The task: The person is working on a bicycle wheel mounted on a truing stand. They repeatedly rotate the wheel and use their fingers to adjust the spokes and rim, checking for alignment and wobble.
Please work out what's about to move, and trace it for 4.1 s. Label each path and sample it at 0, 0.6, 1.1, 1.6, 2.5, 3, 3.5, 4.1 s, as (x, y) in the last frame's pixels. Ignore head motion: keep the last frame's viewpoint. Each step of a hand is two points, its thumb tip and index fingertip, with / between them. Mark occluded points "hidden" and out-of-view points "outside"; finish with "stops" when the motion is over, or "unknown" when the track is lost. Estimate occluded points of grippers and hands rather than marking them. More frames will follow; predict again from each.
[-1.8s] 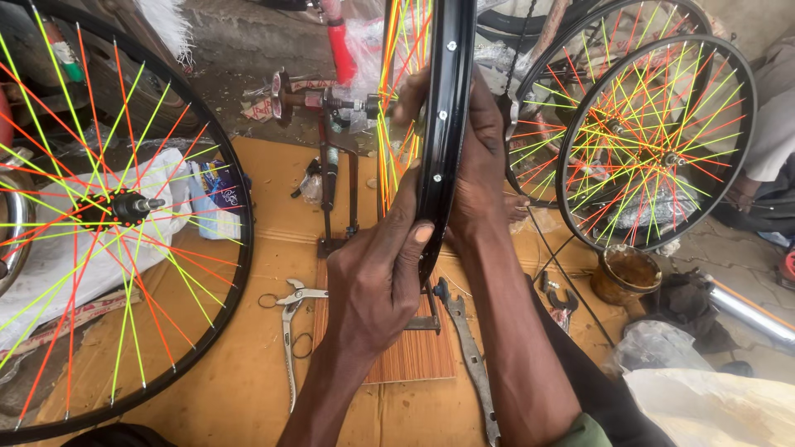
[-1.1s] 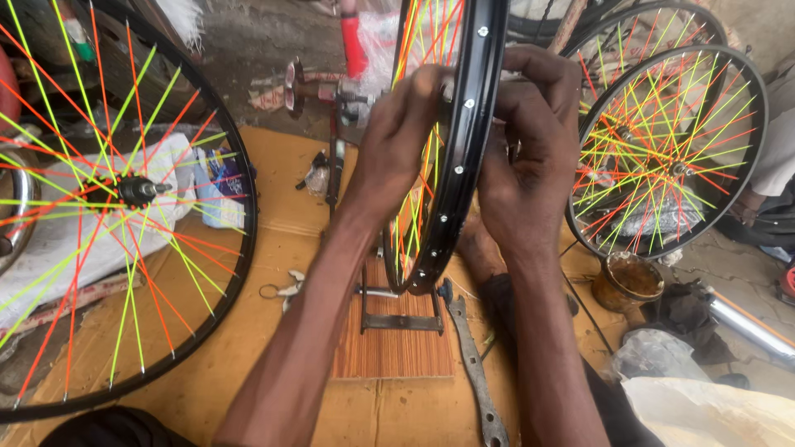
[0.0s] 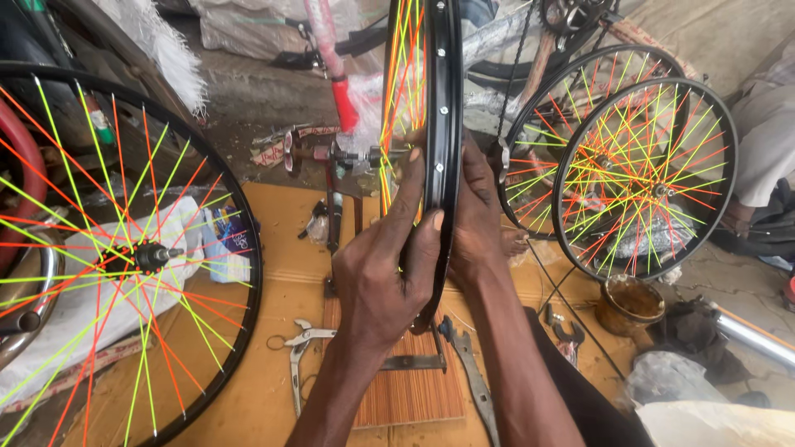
black bicycle wheel with neon spokes: (422, 155) (428, 153) (423, 162) (421, 175) (422, 189) (431, 200) (427, 182) (427, 187)
metal truing stand with wooden base: (383, 292) (383, 292) (383, 292) (383, 292) (378, 297) (377, 315) (375, 327) (375, 327)
silver slip-joint pliers: (299, 346) (299, 346) (299, 346) (299, 346) (305, 346) (309, 354) (301, 363) (301, 363)
left hand: (433, 213)/(413, 153) (419, 149)/(453, 179) (360, 264)/(359, 247) (407, 375)/(376, 363) (371, 372)/(396, 371) (380, 404)/(397, 411) (463, 292)/(403, 217) (400, 237)/(403, 168)
right hand: (442, 157)/(426, 139) (433, 211)/(433, 150) (428, 211)/(427, 167) (433, 206)/(429, 177) (415, 227)/(421, 199) (430, 216)/(439, 191) (435, 220)/(422, 194) (407, 177)/(441, 162)

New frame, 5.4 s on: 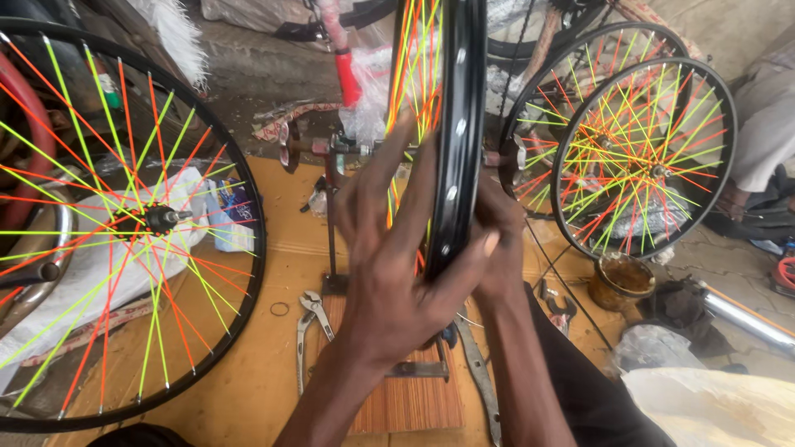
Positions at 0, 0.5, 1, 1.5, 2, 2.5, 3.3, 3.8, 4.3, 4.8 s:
round silver spoke wrench: hidden hidden hidden (482, 212) (457, 186) (430, 158) (432, 146) (432, 144) stops
left hand: (483, 244)/(423, 147) (487, 209)/(431, 117) (427, 121)/(458, 154) (464, 300)/(413, 227) (485, 212)/(423, 126) (443, 187)/(428, 131) (358, 161)/(403, 143) (483, 253)/(424, 172) (489, 233)/(422, 145) (391, 199)/(430, 135)
right hand: (450, 206)/(448, 185) (463, 144)/(465, 131) (440, 179)/(454, 172) (464, 234)/(493, 187) (460, 170)/(446, 144) (446, 163)/(464, 141) (459, 160)/(474, 149) (474, 169)/(472, 139) (451, 156)/(441, 137) (421, 149)/(464, 143)

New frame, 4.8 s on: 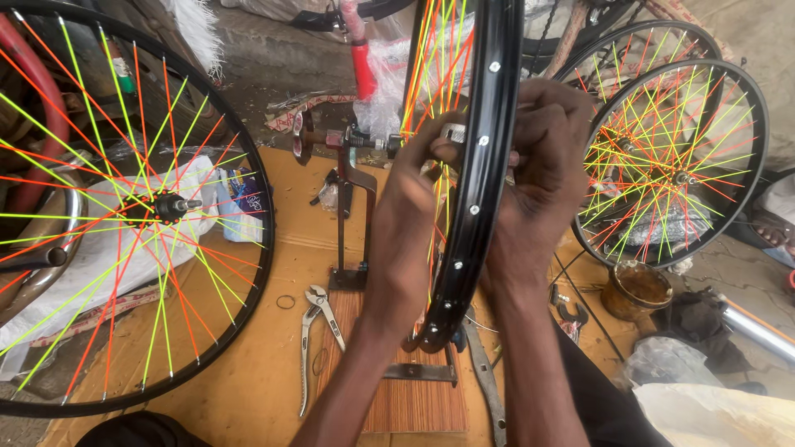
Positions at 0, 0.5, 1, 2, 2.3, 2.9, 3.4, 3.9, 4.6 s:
round silver spoke wrench: (455, 134) (457, 155) (520, 176) (472, 164) (455, 160) hidden hidden hidden hidden
left hand: (411, 197)/(453, 130) (452, 108)/(465, 117) (503, 280)/(429, 186) (444, 136)/(481, 168) (431, 141)/(479, 158) (439, 120)/(474, 162) (500, 275)/(435, 181) (514, 237)/(411, 135) (460, 119)/(479, 160)
right hand: (441, 144)/(488, 140) (460, 172)/(480, 155) (499, 199)/(527, 154) (458, 198)/(482, 141) (445, 193)/(470, 134) (462, 186)/(479, 168) (489, 203)/(503, 167) (479, 174)/(484, 131) (458, 179)/(478, 170)

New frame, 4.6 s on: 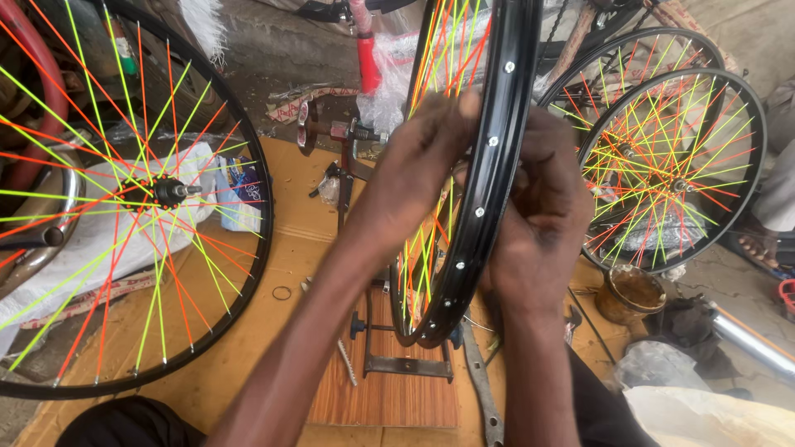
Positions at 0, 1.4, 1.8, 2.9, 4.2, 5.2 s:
round silver spoke wrench: hidden (461, 160) (455, 162) (524, 140) hidden hidden
left hand: (470, 111)/(484, 155) (438, 145)/(478, 174) (418, 137)/(479, 155) (504, 249)/(440, 168) (442, 108)/(458, 111) (491, 263)/(454, 180)
right hand: (465, 171)/(486, 163) (473, 191)/(488, 152) (431, 181)/(480, 150) (509, 154)/(532, 129) (487, 151)/(496, 137) (464, 109)/(493, 109)

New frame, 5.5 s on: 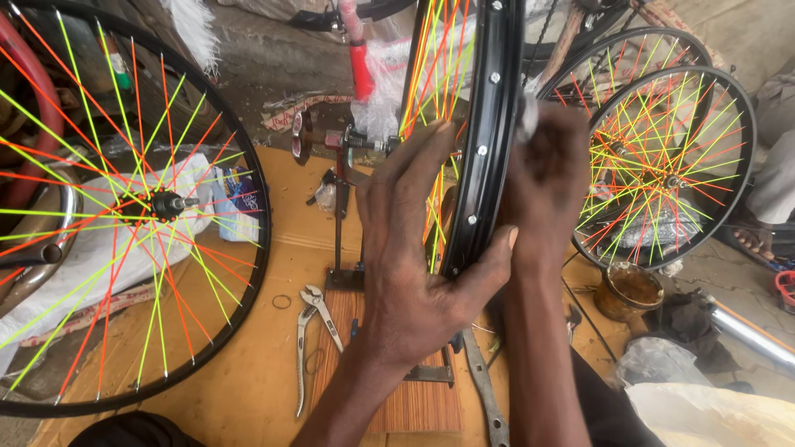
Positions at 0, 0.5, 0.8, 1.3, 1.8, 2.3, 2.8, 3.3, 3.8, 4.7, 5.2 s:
black bicycle wheel with neon spokes: (460, 155) (462, 152) (462, 154) (463, 145) (461, 146) (462, 155) (458, 160) (460, 150) (463, 146) (453, 176) (444, 197)
round silver spoke wrench: (528, 114) (516, 137) (510, 150) (493, 149) (474, 148) (455, 147) hidden hidden hidden hidden (515, 135)
left hand: (504, 236)/(434, 145) (498, 235)/(453, 137) (500, 230)/(445, 134) (500, 235)/(447, 144) (497, 236)/(452, 142) (424, 145)/(468, 124) (429, 122)/(447, 142) (495, 262)/(443, 167) (497, 238)/(450, 142) (400, 315)/(418, 297) (386, 316)/(392, 291)
right hand: (491, 127)/(522, 103) (491, 172)/(494, 115) (490, 179)/(530, 126) (491, 150)/(473, 128) (478, 149)/(469, 126) (468, 163)/(493, 138) (461, 188)/(472, 166) (471, 195)/(467, 174) (455, 153)/(489, 142) (516, 134)/(521, 142) (502, 137)/(520, 143)

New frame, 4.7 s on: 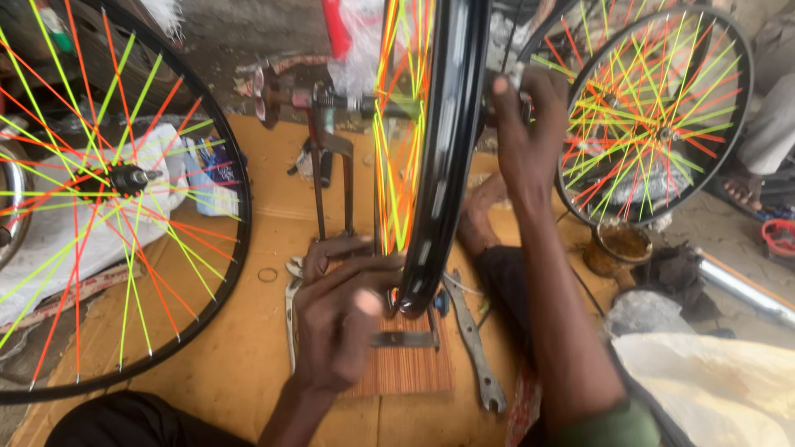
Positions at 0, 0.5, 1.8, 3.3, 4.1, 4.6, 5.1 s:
black bicycle wheel with neon spokes: (429, 130) (420, 155) (418, 163) (415, 162) (412, 163) stops
round silver spoke wrench: hidden (500, 85) (483, 296) (467, 319) (458, 324) stops
left hand: (376, 284)/(397, 264) (362, 286)/(370, 259) (409, 307)/(385, 288) (406, 312)/(385, 294) (408, 308)/(388, 297) (405, 315)/(392, 308) (397, 326)/(377, 307)
right hand: (500, 82)/(506, 92) (486, 89)/(506, 95) (472, 318)/(466, 298) (462, 327)/(459, 327) (453, 330)/(449, 331) stops

